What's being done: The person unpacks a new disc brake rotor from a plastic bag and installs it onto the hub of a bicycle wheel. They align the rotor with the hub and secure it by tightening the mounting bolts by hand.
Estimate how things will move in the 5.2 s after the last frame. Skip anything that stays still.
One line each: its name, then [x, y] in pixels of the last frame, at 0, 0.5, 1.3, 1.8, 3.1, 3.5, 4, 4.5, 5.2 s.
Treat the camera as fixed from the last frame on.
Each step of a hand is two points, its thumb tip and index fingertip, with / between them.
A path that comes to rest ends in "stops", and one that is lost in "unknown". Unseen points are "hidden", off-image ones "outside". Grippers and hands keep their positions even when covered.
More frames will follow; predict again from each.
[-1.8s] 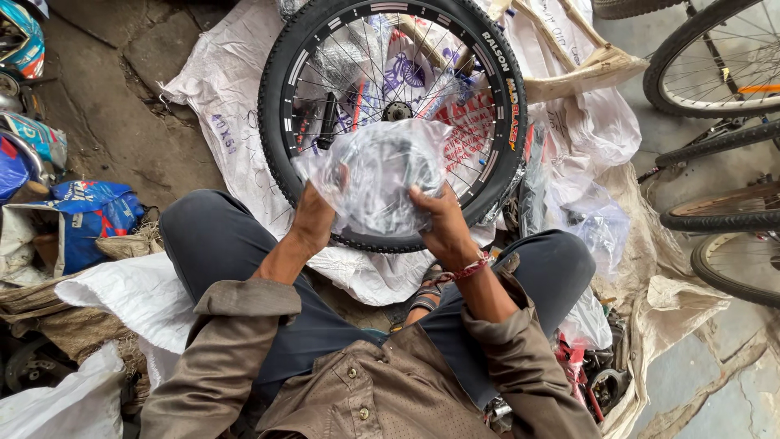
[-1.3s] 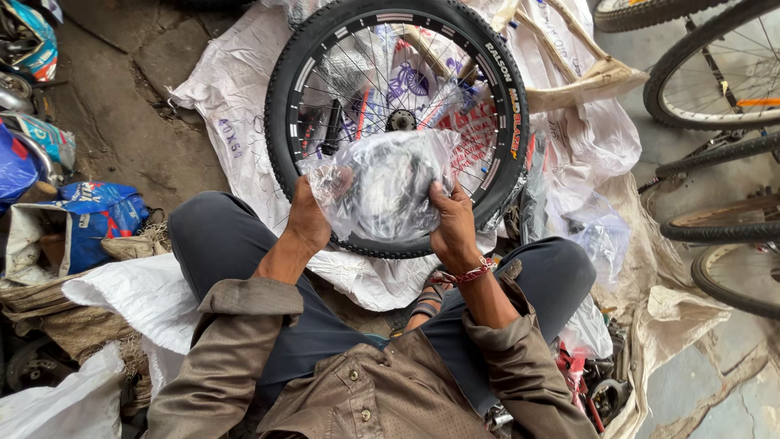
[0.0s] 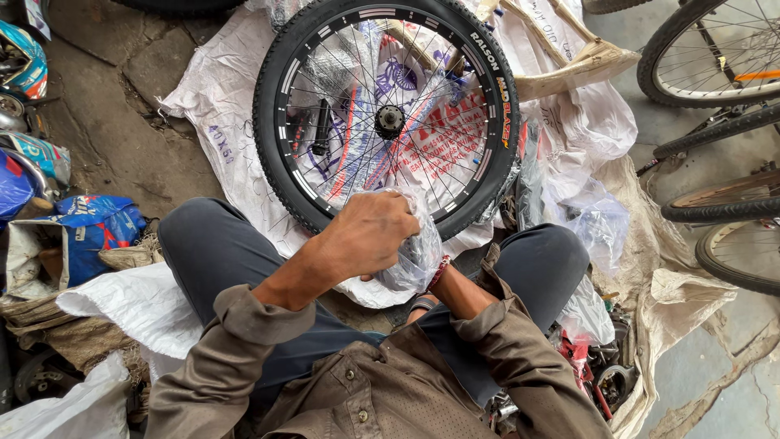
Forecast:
clear outer plastic bag: [405, 241] [361, 224] [337, 179] [341, 164] [391, 151] [371, 284] [381, 297] stops
clear bag with coiled black cable: [407, 244] [365, 230] [347, 189] [330, 179] [252, 173] [273, 192] [327, 215] [353, 228] [353, 226]
stacked steel disc brake rotors: [407, 244] [365, 231] [348, 188] [335, 181] [253, 179] [271, 197] [326, 219] [354, 230] [357, 230]
left hand: [395, 238]/[406, 232] [361, 221]/[354, 206] [302, 189]/[292, 172] [290, 177]/[280, 169] [189, 170]/[210, 152] [215, 187]/[234, 173] [279, 203]/[290, 195] [310, 201]/[311, 207] [292, 213]/[288, 218]
right hand: [386, 223]/[377, 216] [377, 185]/[348, 192] [402, 159]/[390, 160] [427, 146]/[420, 150] [430, 169]/[430, 176] [399, 269]/[407, 261] [360, 227]/[356, 200] [375, 218]/[376, 196] [375, 218]/[379, 192]

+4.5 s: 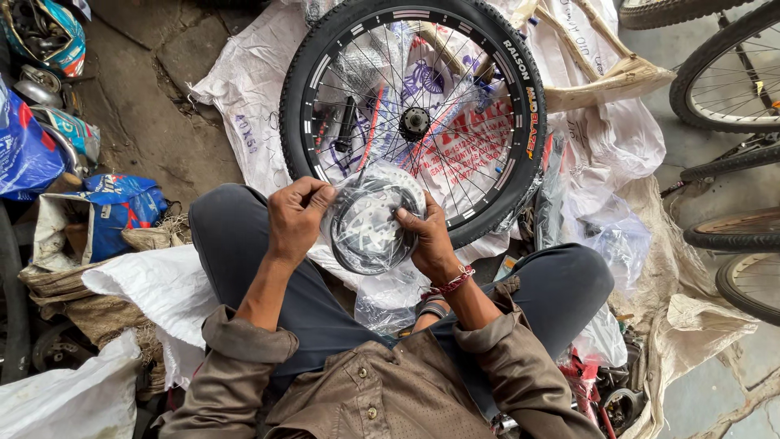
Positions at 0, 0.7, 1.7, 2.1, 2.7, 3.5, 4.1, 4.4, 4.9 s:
clear bag with coiled black cable: [374, 222] [375, 220] [335, 171] [337, 170] [332, 171] [319, 165] [319, 175] [297, 165] [313, 172]
stacked steel disc brake rotors: [374, 224] [378, 224] [335, 171] [338, 174] [335, 175] [315, 167] [318, 179] [290, 167] [309, 169]
left hand: [333, 188]/[332, 194] [312, 198]/[307, 203] [318, 197]/[313, 172] [331, 202]/[316, 170] [331, 210]/[312, 177] [310, 200]/[293, 174] [310, 216]/[299, 176] [291, 198]/[270, 162] [303, 200]/[289, 158]
right hand: [398, 213]/[400, 190] [398, 214]/[405, 187] [391, 238]/[390, 216] [373, 222]/[376, 227] [368, 207]/[379, 224] [427, 206]/[427, 219] [403, 236]/[398, 214] [393, 229]/[391, 230] [394, 236]/[392, 203]

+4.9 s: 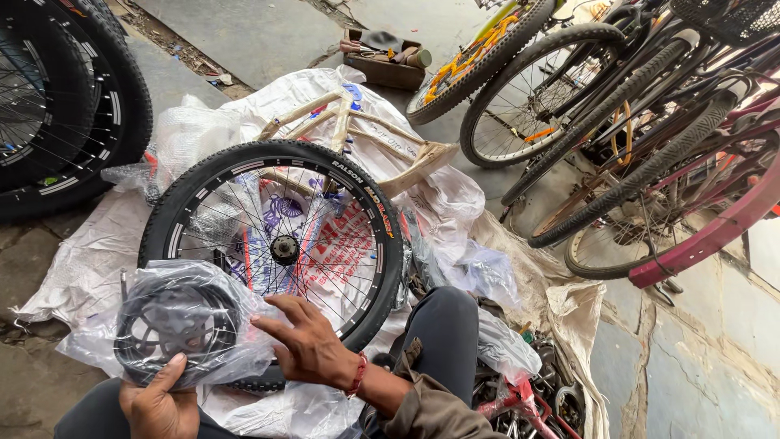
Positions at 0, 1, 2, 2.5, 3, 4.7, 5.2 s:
clear bag with coiled black cable: [178, 327] [187, 320] [159, 317] [161, 318] [167, 323] [233, 331] [266, 333]
stacked steel disc brake rotors: [177, 327] [185, 322] [156, 318] [158, 318] [159, 323] [229, 333] [272, 338]
left hand: [179, 359]/[150, 325] [185, 347]/[151, 322] [158, 344]/[122, 316] [162, 344]/[127, 319] [165, 345]/[135, 326] [221, 364]/[211, 347] [243, 343]/[228, 334]
right hand: [278, 347]/[261, 319] [287, 330]/[272, 329] [275, 355]/[258, 344] [265, 354]/[252, 330] [252, 383]/[234, 382] [282, 365]/[276, 348] [294, 368]/[287, 341]

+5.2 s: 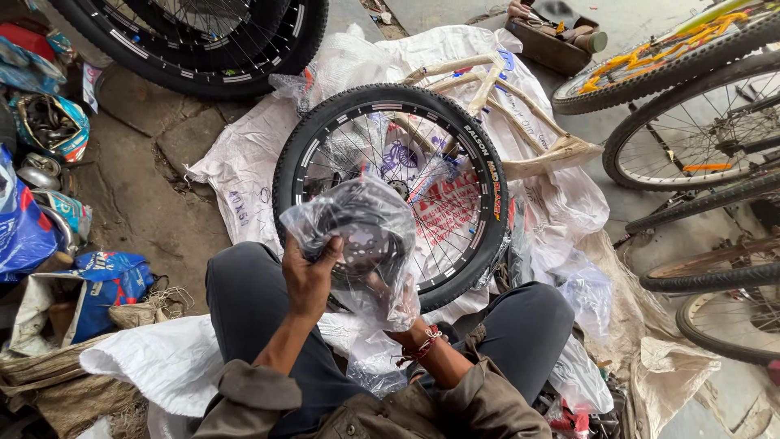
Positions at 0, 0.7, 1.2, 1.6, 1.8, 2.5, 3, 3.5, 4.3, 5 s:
clear bag with coiled black cable: [356, 241] [385, 245] [396, 243] [392, 244] [389, 242] [360, 223] [353, 234] [382, 258] [322, 211] [303, 192]
stacked steel disc brake rotors: [360, 248] [387, 245] [395, 244] [392, 245] [390, 243] [363, 233] [365, 241] [387, 257] [463, 224] [401, 262]
left hand: [337, 240]/[328, 229] [365, 231]/[350, 212] [371, 219]/[364, 208] [375, 226]/[349, 208] [369, 218]/[350, 210] [331, 199]/[322, 206] [325, 211]/[315, 200] [366, 252]/[355, 209] [293, 206]/[283, 210] [271, 197]/[263, 189]
right hand: [368, 281]/[368, 258] [382, 274]/[373, 251] [391, 290]/[383, 247] [387, 289]/[368, 257] [392, 283]/[379, 250] [391, 270]/[386, 257] [389, 268]/[390, 259] [416, 270]/[414, 263] [477, 242]/[482, 228] [414, 278]/[415, 257]

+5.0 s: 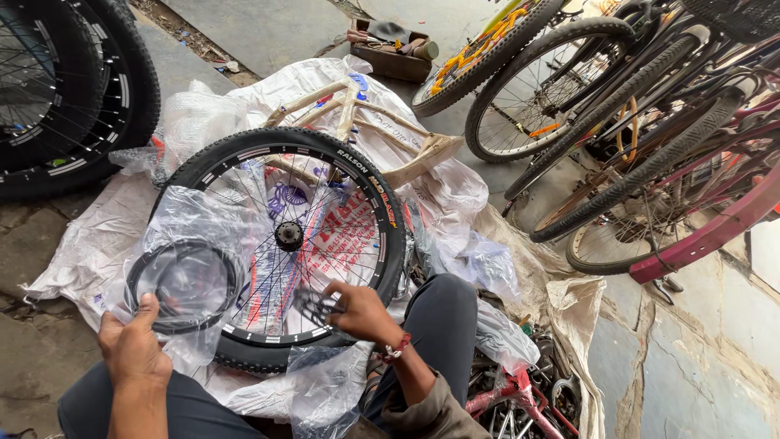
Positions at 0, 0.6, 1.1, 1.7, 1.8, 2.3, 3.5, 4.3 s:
clear bag with coiled black cable: [189, 276] [194, 279] [206, 280] [293, 277] [313, 264] [513, 270] [479, 249] [493, 270]
stacked steel disc brake rotors: [317, 306] [292, 302] [303, 308] stops
left hand: [153, 294]/[140, 288] [163, 301]/[155, 294] [174, 300]/[169, 295] [214, 296]/[227, 290] [211, 296]/[220, 291] [229, 310]/[230, 302] [235, 313]/[231, 304] [237, 313]/[232, 303]
right hand: [333, 317]/[328, 297] [314, 300]/[315, 282] [326, 301]/[337, 283] [310, 273]/[305, 282] [329, 261]/[325, 270] [519, 274]/[518, 269] [480, 241]/[489, 244] [495, 265]/[493, 266]

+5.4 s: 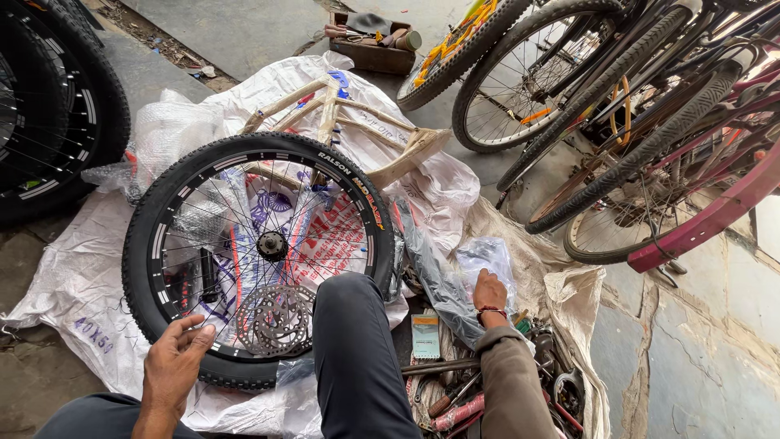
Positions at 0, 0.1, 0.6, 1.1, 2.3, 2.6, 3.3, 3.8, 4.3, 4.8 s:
clear outer plastic bag: [299, 398] [299, 398] [299, 398] [299, 398] [354, 368] [355, 360] [359, 354] [368, 351] [361, 366] [348, 383]
left hand: [210, 328]/[204, 318] [211, 328]/[204, 318] [216, 338]/[210, 325] [259, 351]/[249, 340] [324, 351]/[321, 347] [327, 425]/[327, 422] [364, 372]/[370, 371] [370, 369]/[373, 365] [341, 422]/[346, 420] [311, 412]/[325, 407]
right hand: [477, 279]/[481, 274] [472, 286]/[477, 275] [422, 256]/[426, 237] [315, 342]/[294, 321] [385, 324]/[388, 322] [397, 314]/[398, 307] [392, 318]/[393, 313] [396, 321]/[396, 319] [391, 323]/[392, 321] [376, 335]/[379, 335]

